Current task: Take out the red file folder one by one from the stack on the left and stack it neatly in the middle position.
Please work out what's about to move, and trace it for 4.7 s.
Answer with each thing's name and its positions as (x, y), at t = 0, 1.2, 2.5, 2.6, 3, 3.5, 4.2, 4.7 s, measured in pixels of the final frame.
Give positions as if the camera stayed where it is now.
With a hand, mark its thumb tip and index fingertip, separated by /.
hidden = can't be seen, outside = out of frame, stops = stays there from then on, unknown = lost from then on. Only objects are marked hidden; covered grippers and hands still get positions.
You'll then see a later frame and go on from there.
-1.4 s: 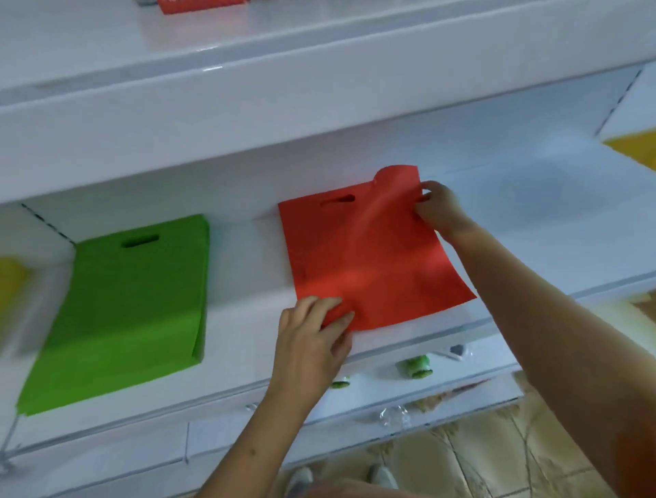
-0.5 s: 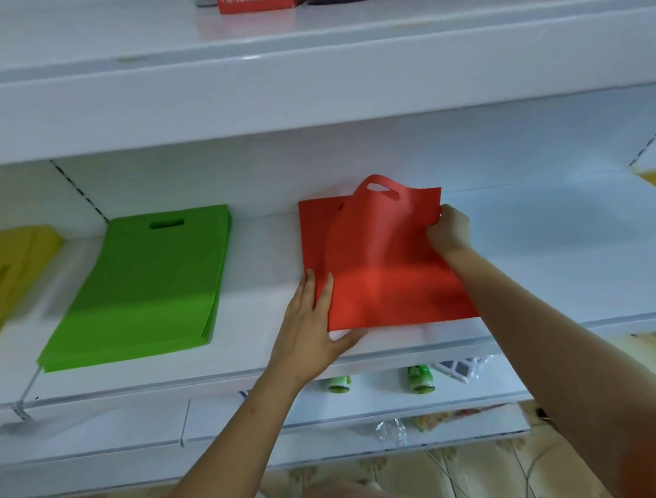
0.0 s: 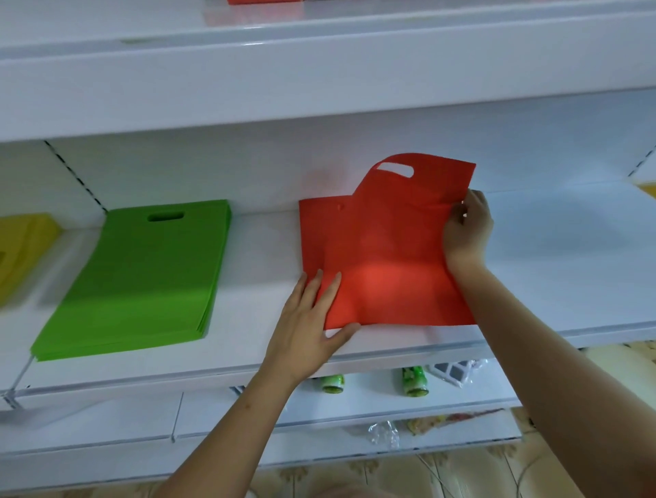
red file folder with handle slot: (398, 249) (391, 236) stops
left hand: (358, 320)/(336, 269) (280, 310)/(247, 267) outside outside outside outside outside outside
right hand: (462, 219)/(447, 211) (272, 202)/(288, 180) outside outside outside outside outside outside

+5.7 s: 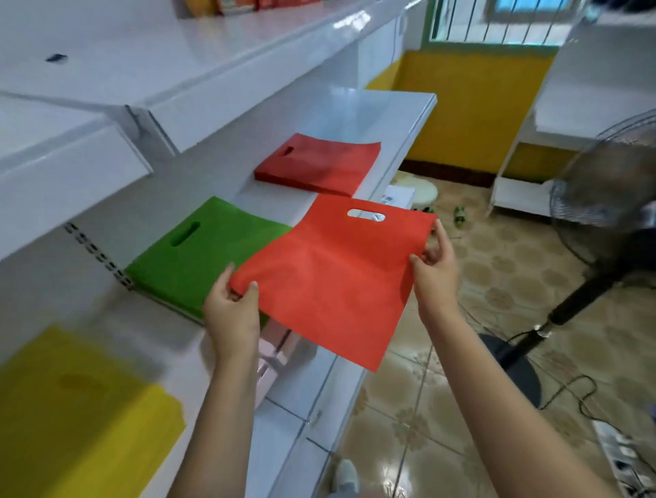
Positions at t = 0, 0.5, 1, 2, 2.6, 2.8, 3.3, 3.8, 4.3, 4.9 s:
red file folder with handle slot: (338, 275) (361, 194) (336, 146) (351, 135) (342, 150) stops
left hand: (255, 283)/(233, 263) (287, 201)/(290, 196) (324, 190)/(326, 189) (341, 176)/(318, 173) (274, 252)/(257, 245) (213, 337)/(191, 329) outside unknown
right hand: (413, 262)/(438, 221) (417, 183)/(412, 174) (327, 125)/(321, 123) (335, 149)/(336, 144) (206, 149)/(225, 171) (135, 190)/(141, 191) outside unknown

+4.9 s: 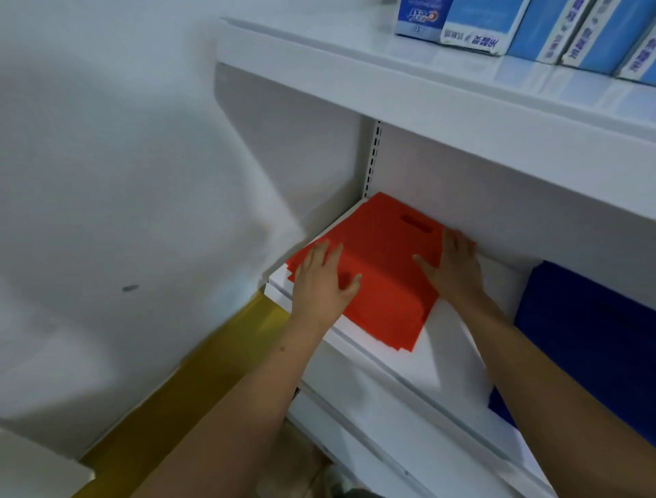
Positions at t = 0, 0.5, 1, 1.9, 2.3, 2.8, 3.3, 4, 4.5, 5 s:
red file folder with handle slot: (377, 265) (381, 267) (654, 440) hidden hidden hidden hidden hidden hidden hidden
left hand: (358, 272)/(337, 244) (351, 268)/(348, 256) (570, 417)/(575, 387) unknown
right hand: (415, 257)/(449, 234) (433, 256)/(435, 251) outside unknown

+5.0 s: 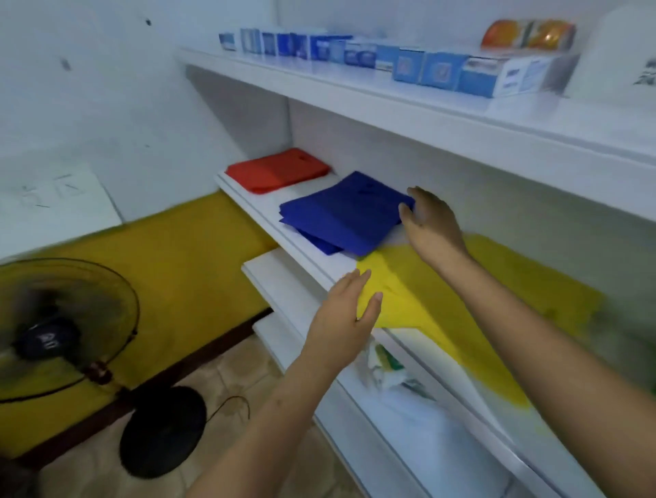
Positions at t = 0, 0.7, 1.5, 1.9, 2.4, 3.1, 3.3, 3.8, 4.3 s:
red file folder with handle slot: (278, 168) (278, 168) (278, 168) (271, 179) (294, 161) (471, 458) outside hidden outside
left hand: (378, 293)/(368, 267) (220, 193)/(217, 189) (246, 171)/(240, 163) (245, 172)/(251, 172) (255, 147)/(264, 140) (395, 356)/(431, 352) (483, 454)/(526, 456) outside outside
right hand: (401, 207)/(410, 194) (271, 161)/(286, 157) (286, 171)/(304, 169) (285, 171)/(294, 171) (299, 151)/(310, 150) outside outside unknown

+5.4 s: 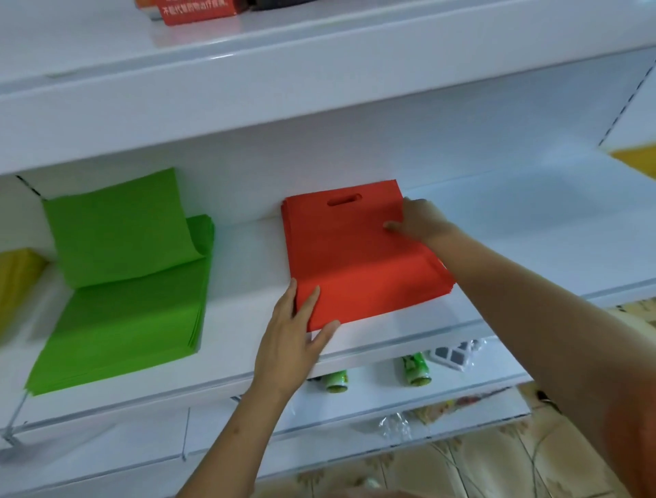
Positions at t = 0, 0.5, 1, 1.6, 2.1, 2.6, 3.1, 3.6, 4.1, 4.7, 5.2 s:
red file folder with handle slot: (359, 254) (322, 249) stops
left hand: (335, 319)/(315, 284) (308, 317)/(286, 280) (38, 380)/(17, 355) outside outside outside outside outside outside outside outside
right hand: (386, 224)/(406, 211) (330, 205)/(343, 185) (34, 270)/(51, 242) outside outside outside outside outside outside outside outside

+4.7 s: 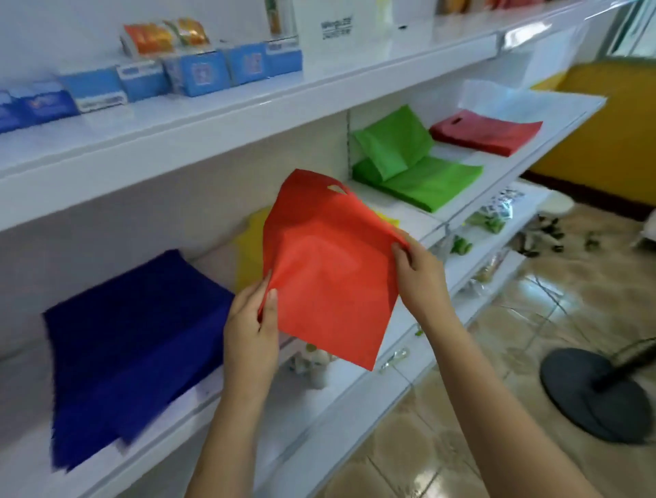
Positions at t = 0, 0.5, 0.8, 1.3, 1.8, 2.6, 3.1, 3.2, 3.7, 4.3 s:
red file folder with handle slot: (331, 269) (531, 228) (558, 184) (534, 139) (506, 126) (481, 143) (467, 144) (467, 144) (467, 144) hidden
left hand: (271, 290)/(273, 275) (480, 223)/(478, 215) (510, 175)/(509, 170) (504, 130)/(501, 127) (485, 128)/(493, 123) (504, 142)/(484, 139) (507, 136)/(485, 134) (512, 136)/(489, 132) (476, 182)/(449, 179) (338, 323)/(301, 339)
right hand: (397, 244)/(388, 228) (604, 226)/(615, 208) (623, 177)/(639, 163) (579, 124)/(584, 123) (524, 101)/(515, 91) (473, 122)/(467, 115) (474, 108)/(472, 98) (473, 102)/(469, 92) (411, 140)/(393, 127) (220, 284)/(191, 266)

